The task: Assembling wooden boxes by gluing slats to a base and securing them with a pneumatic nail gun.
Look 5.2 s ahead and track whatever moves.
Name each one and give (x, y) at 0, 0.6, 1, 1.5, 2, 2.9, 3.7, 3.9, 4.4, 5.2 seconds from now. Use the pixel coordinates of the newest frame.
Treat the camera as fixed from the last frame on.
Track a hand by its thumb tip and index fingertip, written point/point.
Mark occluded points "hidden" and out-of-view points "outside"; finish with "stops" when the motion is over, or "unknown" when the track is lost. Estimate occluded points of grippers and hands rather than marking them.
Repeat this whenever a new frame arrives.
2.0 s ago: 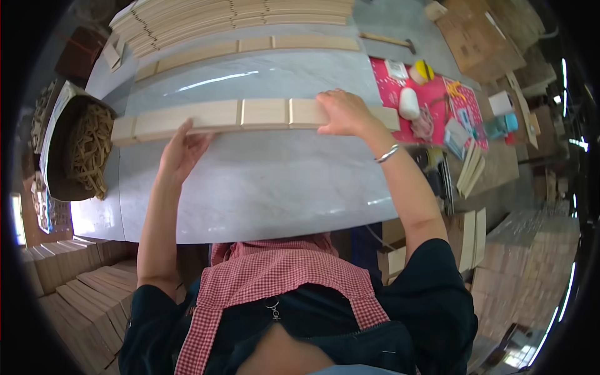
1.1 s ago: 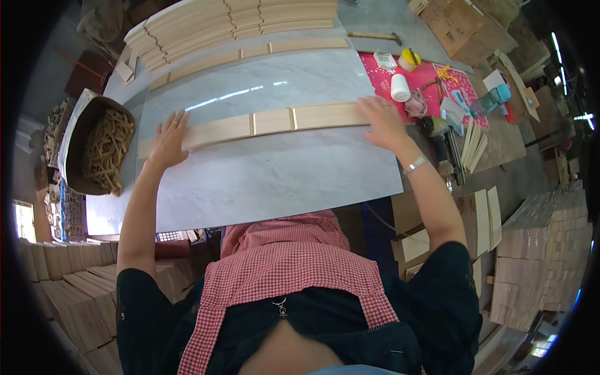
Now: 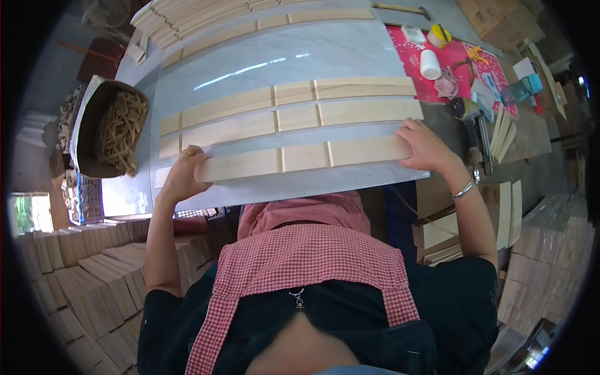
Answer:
grooved wooden slat: (304, 157) (307, 156) (310, 182) (313, 163) (311, 164) (312, 167) stops
grooved wooden slat: (297, 117) (297, 117) (297, 117) (297, 117) (297, 117) (297, 117) (297, 117) (297, 117) (297, 95) (294, 96)
grooved wooden slat: (292, 92) (292, 92) (292, 92) (292, 92) (292, 92) (292, 92) (292, 92) (292, 92) (292, 92) (292, 78)
left hand: (205, 179)/(206, 154) (217, 182)/(206, 159) (222, 211)/(211, 190) (216, 189)/(205, 172) (182, 182)/(163, 177) (170, 155)/(159, 154) (169, 142)/(160, 141) (170, 140)/(160, 141) (174, 118)/(163, 120) (179, 115)/(164, 117)
right hand: (406, 152)/(401, 135) (400, 158)/(402, 132) (403, 190)/(406, 164) (415, 152)/(424, 135) (424, 144)/(431, 135) (425, 117)/(429, 116) (419, 100)/(422, 101) (419, 99)/(424, 100) (404, 81)/(412, 80) (407, 80)/(418, 81)

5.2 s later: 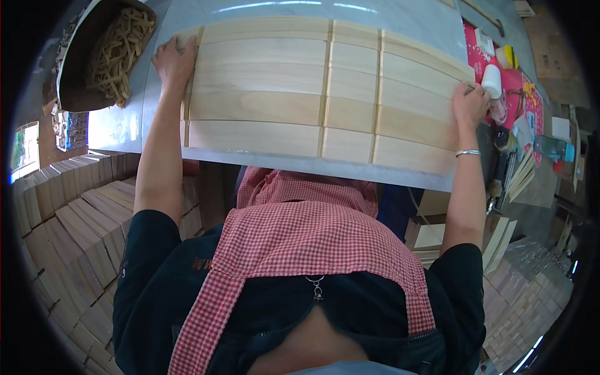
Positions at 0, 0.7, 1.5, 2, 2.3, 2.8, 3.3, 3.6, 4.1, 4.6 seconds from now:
white glue bottle with red nozzle: (491, 81) (491, 81) (491, 73) (428, 81) (423, 92) (412, 117) (405, 110) (439, 98) (512, 149) (495, 112)
pink rag: (498, 109) (498, 109) (498, 109) (498, 109) (495, 102) (481, 101) (491, 101) (492, 95) stops
left hand: (192, 39)/(173, 39) (201, 38)/(180, 32) (409, 137)/(419, 96) (441, 81)/(433, 79) (434, 102)/(421, 88) (428, 110)/(421, 115) (417, 92)/(411, 103) (443, 88)/(437, 88) (447, 97)/(446, 61) (432, 94)/(426, 55)
right hand: (463, 83)/(472, 88) (460, 80)/(470, 87) (480, 68)/(491, 77) (481, 78)/(486, 80) (489, 77)/(491, 78) (485, 84)/(484, 94) (491, 81)/(499, 89) (439, 123)/(460, 105) (515, 155)/(514, 153) (506, 115)/(501, 119)

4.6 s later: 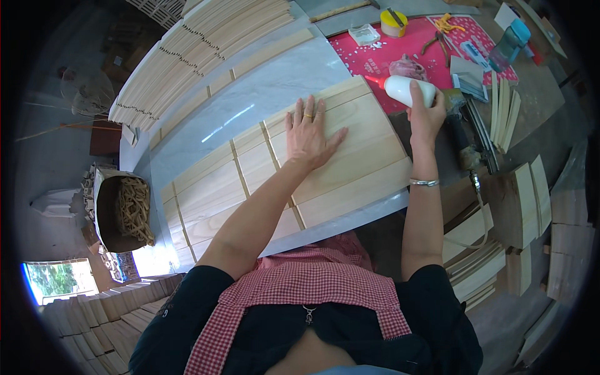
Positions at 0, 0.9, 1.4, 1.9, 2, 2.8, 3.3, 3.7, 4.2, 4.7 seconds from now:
white glue bottle with red nozzle: (408, 90) (402, 86) (414, 105) (432, 135) (435, 140) (456, 185) (454, 185) (441, 161) (428, 130) (410, 98)
right hand: (418, 82)/(426, 87) (403, 81)/(421, 81) (416, 101)/(433, 97) (436, 130)/(451, 124) (440, 137)/(454, 130) (461, 183)/(472, 172) (458, 183)/(470, 171) (445, 160)/(458, 150) (429, 129)/(444, 119) (410, 96)/(426, 88)

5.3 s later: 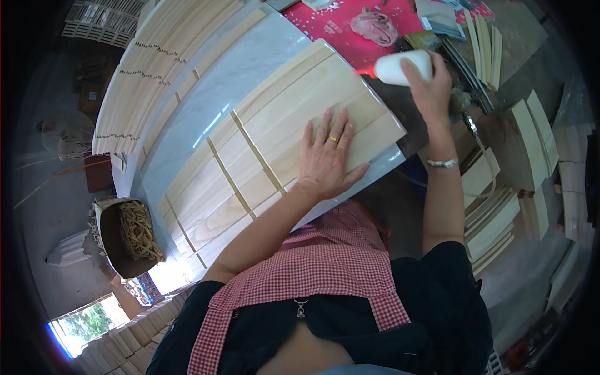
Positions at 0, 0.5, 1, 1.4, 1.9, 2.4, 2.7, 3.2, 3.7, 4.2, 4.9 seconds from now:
white glue bottle with red nozzle: (401, 68) (454, 139) (343, 134) (255, 108) (271, 138) (312, 203) (275, 174) (216, 120) (251, 187) (267, 215) (165, 186)
left hand: (363, 166)/(349, 121) (364, 162)/(350, 118) (328, 172)/(299, 129) (286, 220)/(250, 182) unknown
right hand: (404, 65)/(418, 54) (461, 131)/(469, 119) (382, 111)/(383, 88) (269, 91)/(286, 72) (289, 119)/(304, 96) (341, 177)/(354, 152) (302, 148)/(315, 128) (223, 109)/(240, 89) (270, 167)/(279, 140) (292, 186)/(300, 164) (169, 177)/(175, 158)

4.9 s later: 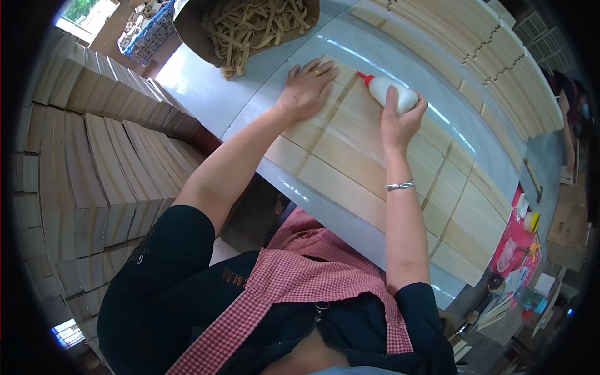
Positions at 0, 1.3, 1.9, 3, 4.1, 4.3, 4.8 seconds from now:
grooved wooden slat: (428, 244) (428, 244) (428, 244) (434, 234) (443, 228) (423, 240) (411, 233)
white glue bottle with red nozzle: (392, 95) (367, 207) (514, 239) (517, 233) stops
left hand: (329, 86)/(335, 70) (298, 110)/(306, 94) (329, 199)/(350, 165) (342, 182)/(357, 143) (349, 160)/(363, 151) (347, 162)/(361, 150) (357, 166)/(372, 148)
right hand: (393, 91)/(411, 93) (374, 214)/(390, 198) (510, 241)/(512, 250) (453, 265)/(467, 252) (418, 241)/(421, 236) (399, 248)/(403, 245) (383, 238)/(390, 236)

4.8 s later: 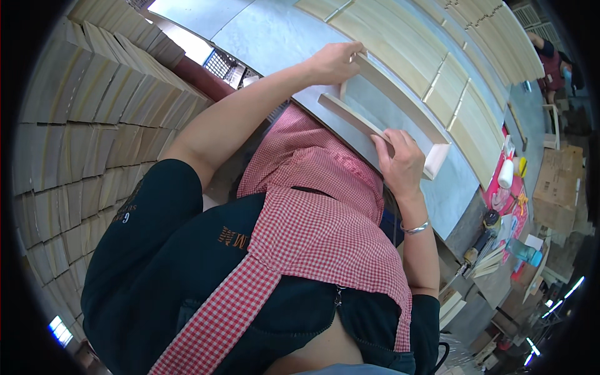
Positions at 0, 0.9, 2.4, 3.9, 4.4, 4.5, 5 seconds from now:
grooved wooden slat: (411, 112) (409, 110) (406, 110) (402, 118) (385, 123) stops
left hand: (348, 66)/(362, 54) (343, 69)/(375, 50) (336, 103)/(354, 61) (330, 116)/(356, 72) (338, 126)/(367, 78) stops
right hand: (378, 138)/(385, 135) (380, 138)/(386, 132) (344, 114)/(342, 76) (436, 200)/(450, 160) outside outside outside

